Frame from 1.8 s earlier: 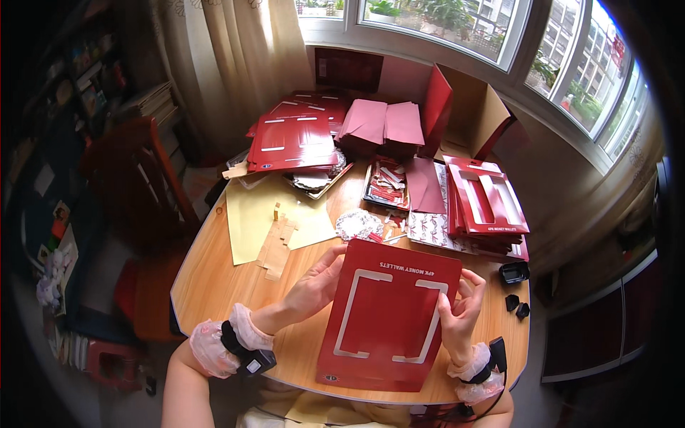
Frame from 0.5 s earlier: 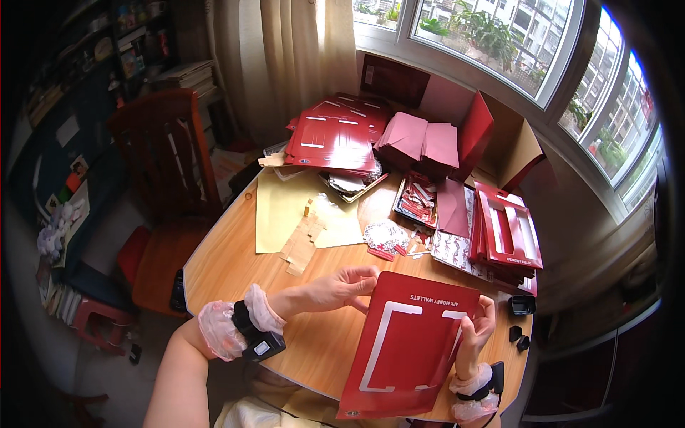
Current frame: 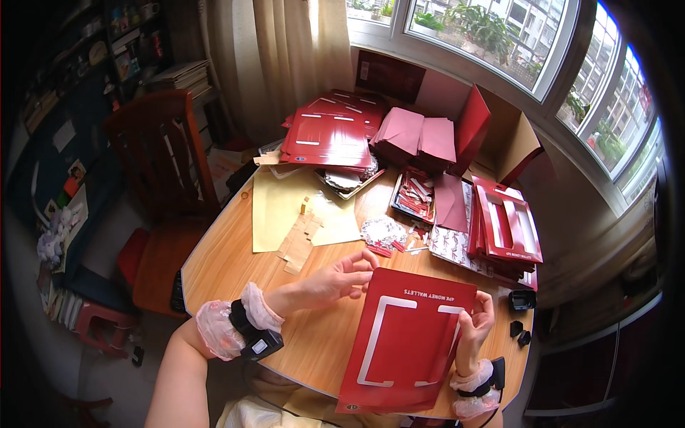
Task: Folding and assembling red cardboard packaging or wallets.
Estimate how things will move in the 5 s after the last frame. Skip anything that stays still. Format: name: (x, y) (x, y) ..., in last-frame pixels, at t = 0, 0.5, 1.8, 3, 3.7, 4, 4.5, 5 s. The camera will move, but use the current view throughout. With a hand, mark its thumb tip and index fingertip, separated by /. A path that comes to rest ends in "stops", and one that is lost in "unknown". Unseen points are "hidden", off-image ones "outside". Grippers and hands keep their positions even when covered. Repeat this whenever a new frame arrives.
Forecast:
red cardboard money wallet sleeve: (407, 342) (405, 333) (393, 334) (389, 338) (393, 344) (395, 343) (398, 346) (397, 349)
left hand: (369, 272)/(378, 271) (376, 273)/(385, 262) (366, 264)/(367, 275) (365, 272)/(368, 278) (374, 282)/(376, 285) (373, 287)/(377, 283) (376, 293)/(375, 284) (377, 294)/(380, 280)
right hand: (461, 312)/(471, 295) (465, 309)/(474, 294) (447, 306)/(458, 295) (439, 313)/(450, 290) (381, 302)/(385, 272) (381, 299)/(387, 271) (386, 302)/(392, 277) (385, 305)/(392, 284)

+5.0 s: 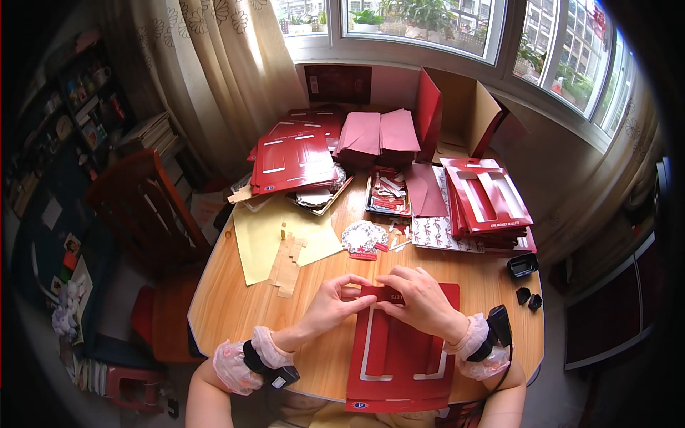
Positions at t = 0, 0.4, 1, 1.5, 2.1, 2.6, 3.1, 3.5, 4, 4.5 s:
left hand: (371, 298)/(372, 284) (374, 300)/(375, 288) (371, 297)/(374, 289) (368, 291)/(370, 282) (364, 287)/(366, 281) (359, 283)/(360, 276) (374, 308)/(380, 285) stops
right hand: (381, 307)/(382, 285) (384, 308)/(396, 294) (416, 316)/(425, 277) (431, 314)/(442, 276) (434, 313)/(451, 274) (440, 302)/(452, 290) (445, 303)/(448, 287) (454, 296)/(458, 276) (451, 302)/(458, 290) (452, 297)/(454, 294)

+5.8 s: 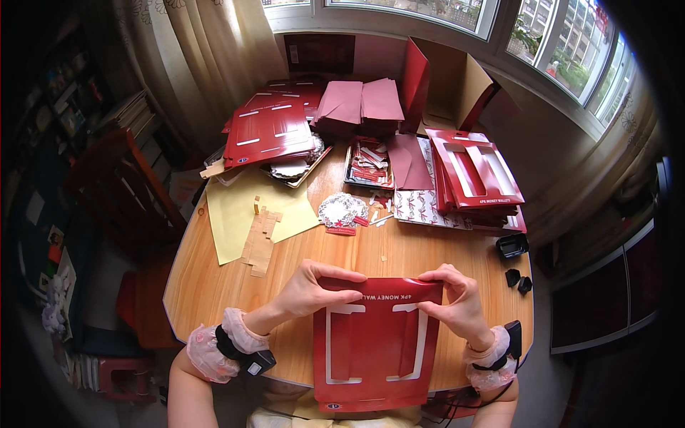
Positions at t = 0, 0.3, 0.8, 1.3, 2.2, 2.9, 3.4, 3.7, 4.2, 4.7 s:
red cardboard money wallet sleeve: (376, 343) (382, 342) (380, 346) (383, 350) (372, 357) (370, 359) (377, 359) (385, 355) (376, 362) (368, 363)
left hand: (356, 296)/(363, 280) (361, 305)/(367, 276) (364, 310)/(368, 287) (363, 313)/(368, 303) (366, 313)/(368, 311) (361, 313)/(363, 312) (358, 307)/(360, 308) (355, 300)/(357, 303) (366, 308)/(366, 309) (367, 309)/(363, 308)
right hand: (419, 305)/(420, 279) (424, 300)/(425, 278) (422, 301)/(424, 284) (425, 309)/(426, 292) (403, 312)/(404, 306) (402, 312)/(405, 313) (412, 309)/(415, 312) (419, 304)/(422, 306) (403, 309)/(406, 311) (380, 312)/(384, 309)

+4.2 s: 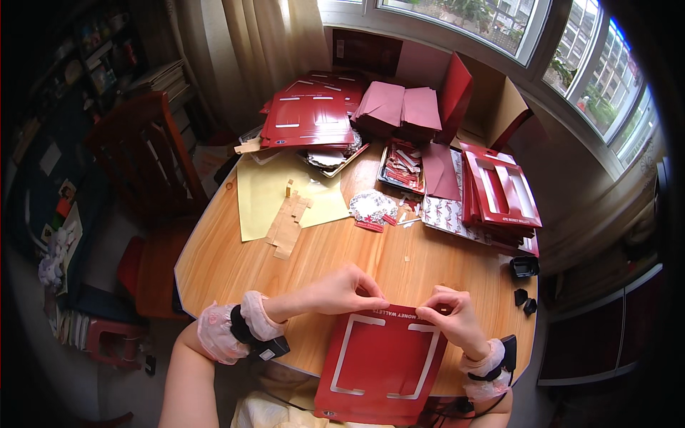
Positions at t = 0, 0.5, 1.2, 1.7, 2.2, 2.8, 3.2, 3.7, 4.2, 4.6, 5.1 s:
red cardboard money wallet sleeve: (383, 360) (375, 360) (361, 341) (363, 336) (373, 335) (370, 339) (368, 340) (386, 326) (394, 319) (396, 310) (409, 325)
left hand: (383, 305)/(382, 306) (383, 307)/(378, 305) (367, 284)/(364, 286) (365, 279)/(364, 280) (365, 276)/(368, 279) (371, 282)/(375, 283) (371, 279)/(372, 282) (372, 281)/(378, 254) (369, 268)/(374, 240) (363, 255)/(377, 240) (369, 268)/(377, 263)
right hand: (418, 311)/(420, 314) (395, 311)/(398, 309) (421, 296)/(424, 297) (436, 284)/(435, 278) (429, 297)/(437, 287) (435, 294)/(436, 290) (434, 297)/(433, 300) (451, 277)/(447, 286) (461, 272)/(454, 279) (470, 269)/(462, 272) (468, 267)/(460, 272)

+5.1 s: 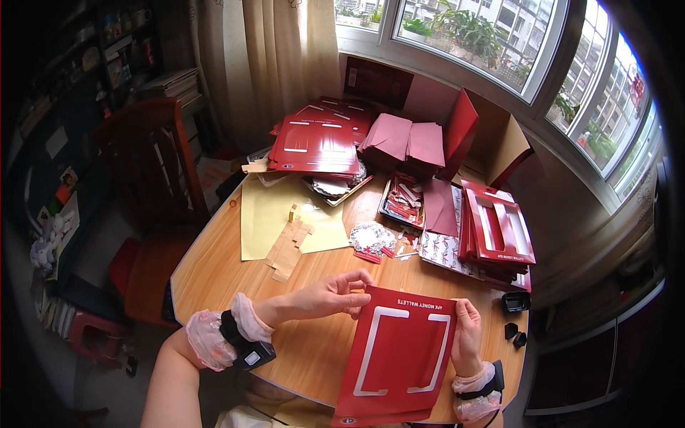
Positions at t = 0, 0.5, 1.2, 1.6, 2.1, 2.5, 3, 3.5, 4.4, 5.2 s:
left hand: (366, 296)/(374, 292) (366, 293)/(369, 292) (365, 295)/(370, 295) (369, 304)/(377, 287) (372, 306)/(378, 285) (377, 309)/(379, 287) (381, 322)/(380, 291) (386, 326)/(382, 292) (382, 315)/(384, 286) (380, 331)/(390, 293)
right hand: (461, 301)/(453, 304) (453, 301)/(455, 295) (380, 310)/(375, 286) (387, 301)/(384, 278) (388, 300)/(384, 277) (390, 302)/(386, 279) (391, 308)/(387, 286) (394, 307)/(388, 287) (396, 309)/(395, 289) (396, 317)/(395, 291)

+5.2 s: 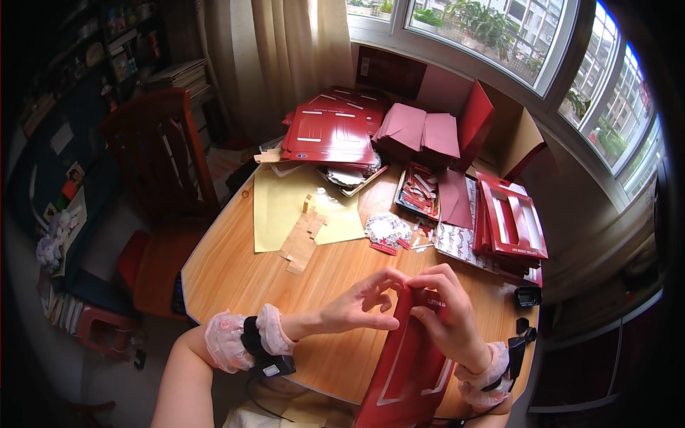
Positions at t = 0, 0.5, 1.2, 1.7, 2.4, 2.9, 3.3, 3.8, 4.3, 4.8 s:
red cardboard money wallet sleeve: (415, 361) (419, 362) (417, 361) (413, 361) (417, 344) (418, 344) (420, 346) (419, 347) (411, 351) (424, 336)
left hand: (397, 325)/(408, 286) (396, 326)/(403, 289) (398, 322)/(401, 286) (395, 322)/(405, 291) (397, 302)/(401, 277) (400, 302)/(401, 277) (401, 305)/(401, 276) (403, 315)/(404, 280) (400, 311)/(401, 283) (404, 320)/(407, 277)
right hand: (413, 311)/(413, 284) (414, 313)/(411, 285) (416, 307)/(418, 280) (413, 311)/(413, 283) (412, 296)/(416, 277) (414, 297)/(414, 275) (415, 298)/(414, 279) (416, 300)/(414, 280) (412, 305)/(412, 284) (438, 285)/(443, 263)

